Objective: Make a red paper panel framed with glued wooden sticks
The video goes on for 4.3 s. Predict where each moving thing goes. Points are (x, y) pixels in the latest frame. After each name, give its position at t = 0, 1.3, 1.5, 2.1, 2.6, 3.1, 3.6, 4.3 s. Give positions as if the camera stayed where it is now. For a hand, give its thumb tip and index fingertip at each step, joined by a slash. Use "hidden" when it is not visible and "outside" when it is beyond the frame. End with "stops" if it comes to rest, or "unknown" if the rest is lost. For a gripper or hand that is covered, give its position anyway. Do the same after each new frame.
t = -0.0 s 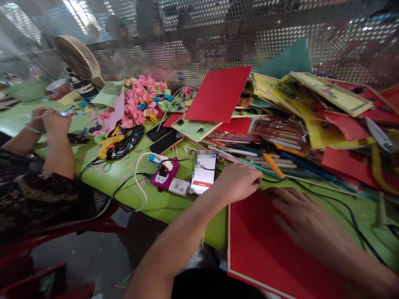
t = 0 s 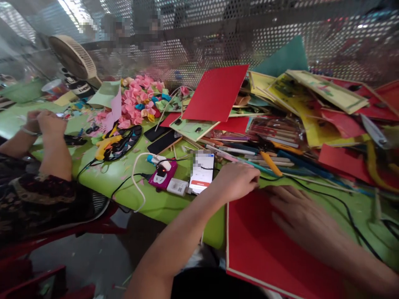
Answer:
red paper panel with stick frame: (282, 248) (277, 238) (278, 237) (277, 238) (277, 239) (276, 242) stops
left hand: (254, 182)/(254, 185) (249, 182)/(249, 185) (249, 182)/(249, 185) (249, 182)/(249, 185) (257, 159)/(249, 167) (259, 160)/(252, 168) (267, 168)/(258, 172) (267, 173)/(259, 178)
right hand: (274, 208)/(268, 209) (322, 208)/(300, 197) (336, 204)/(312, 194) (323, 208)/(303, 200) (279, 207)/(266, 195) (268, 205)/(266, 210) (264, 205)/(242, 196) (266, 208)/(241, 198)

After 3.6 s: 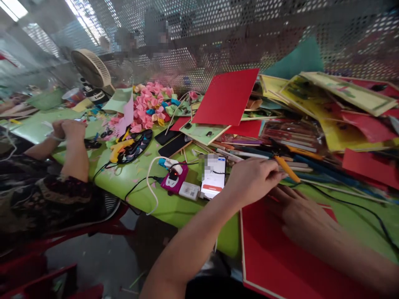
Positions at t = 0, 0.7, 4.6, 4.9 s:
red paper panel with stick frame: (294, 253) (295, 251) (296, 238) (301, 250)
left hand: (285, 173)/(275, 177) (286, 178)/(276, 183) (262, 188)/(262, 192) (262, 188)/(262, 192)

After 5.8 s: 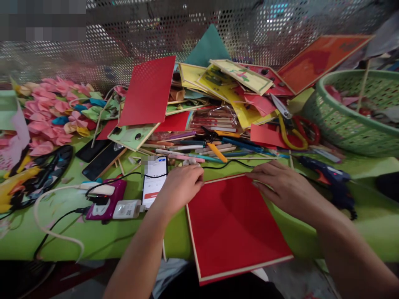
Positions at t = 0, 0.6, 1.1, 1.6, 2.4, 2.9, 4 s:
left hand: (197, 179)/(199, 185) (200, 179)/(200, 183) (199, 160)/(194, 167) (198, 157)/(194, 167) (201, 159)/(197, 167) (201, 159)/(196, 167) (207, 181)/(204, 183)
right hand: (255, 181)/(245, 179) (244, 189)/(232, 181) (222, 199)/(221, 201) (207, 201)/(204, 197) (201, 202)/(187, 196) (206, 200)/(194, 194) (254, 189)/(245, 174)

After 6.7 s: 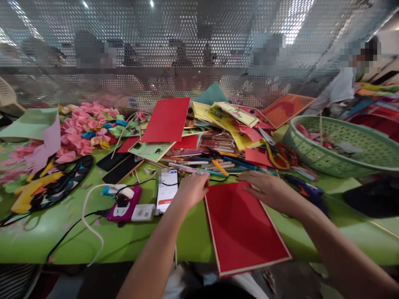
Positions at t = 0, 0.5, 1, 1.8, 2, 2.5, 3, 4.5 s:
thin wooden stick: (246, 175) (246, 175) (246, 175) (246, 175) (246, 175) (243, 173) (252, 167) (233, 175)
left hand: (206, 189)/(206, 188) (203, 186)/(206, 187) (203, 188)/(207, 188) (202, 189)/(206, 189) (203, 189)/(207, 189) (202, 189)/(207, 190) (210, 182)/(211, 181) (207, 177)/(210, 178)
right hand: (244, 185)/(236, 181) (268, 167)/(262, 166) (262, 169)/(257, 165) (255, 173)/(252, 174) (255, 174)/(252, 176) (256, 175)/(254, 177) (266, 176)/(262, 174) (258, 181)/(255, 184)

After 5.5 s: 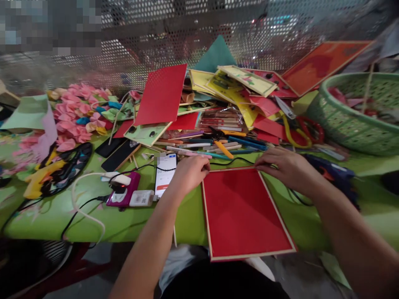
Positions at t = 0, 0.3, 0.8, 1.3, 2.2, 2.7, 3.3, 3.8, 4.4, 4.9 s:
thin wooden stick: (232, 169) (232, 169) (231, 169) (231, 168) (256, 167) (255, 164) (260, 174) (237, 147) (222, 135) (223, 134)
orange-handled cutting pliers: (223, 143) (223, 143) (223, 143) (223, 143) (223, 143) (223, 143) (223, 143) hidden hidden (243, 146)
left hand: (205, 171)/(210, 173) (203, 170)/(208, 173) (203, 169)/(207, 173) (203, 170)/(207, 173) (252, 169)/(252, 171) (249, 172)/(248, 176) (254, 172)/(251, 176) (232, 149)/(234, 154) (220, 138)/(222, 143) (220, 137)/(224, 140)
right hand: (256, 165)/(256, 167) (261, 164)/(260, 166) (259, 164)/(258, 167) (258, 163)/(257, 166) (267, 167)/(261, 171) (264, 163)/(261, 166) (234, 150)/(230, 135) (226, 141)/(225, 134) (223, 138)/(225, 131) (240, 154)/(234, 142)

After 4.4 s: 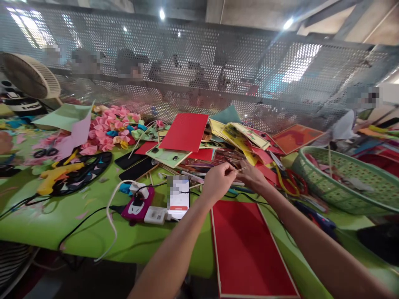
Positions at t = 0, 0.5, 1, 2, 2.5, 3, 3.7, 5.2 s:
thin wooden stick: (237, 170) (238, 169) (241, 175) (241, 176) (226, 162) (227, 166) (245, 193) (240, 201)
orange-handled cutting pliers: hidden (252, 182) (252, 184) (252, 184) (253, 179) (231, 174) hidden (236, 178)
left hand: (235, 172)/(237, 176) (235, 171)/(238, 174) (238, 177)/(239, 177) (237, 179)/(238, 179) (229, 163)/(230, 167) (222, 169)/(229, 164) (238, 196)/(246, 194) (219, 197)/(222, 201)
right hand: (232, 173)/(233, 168) (249, 188)/(243, 178) (247, 190)/(243, 181) (249, 193)/(247, 189) (247, 184)/(245, 170) (225, 176)/(223, 165) (254, 198)/(250, 201) (259, 200)/(257, 203)

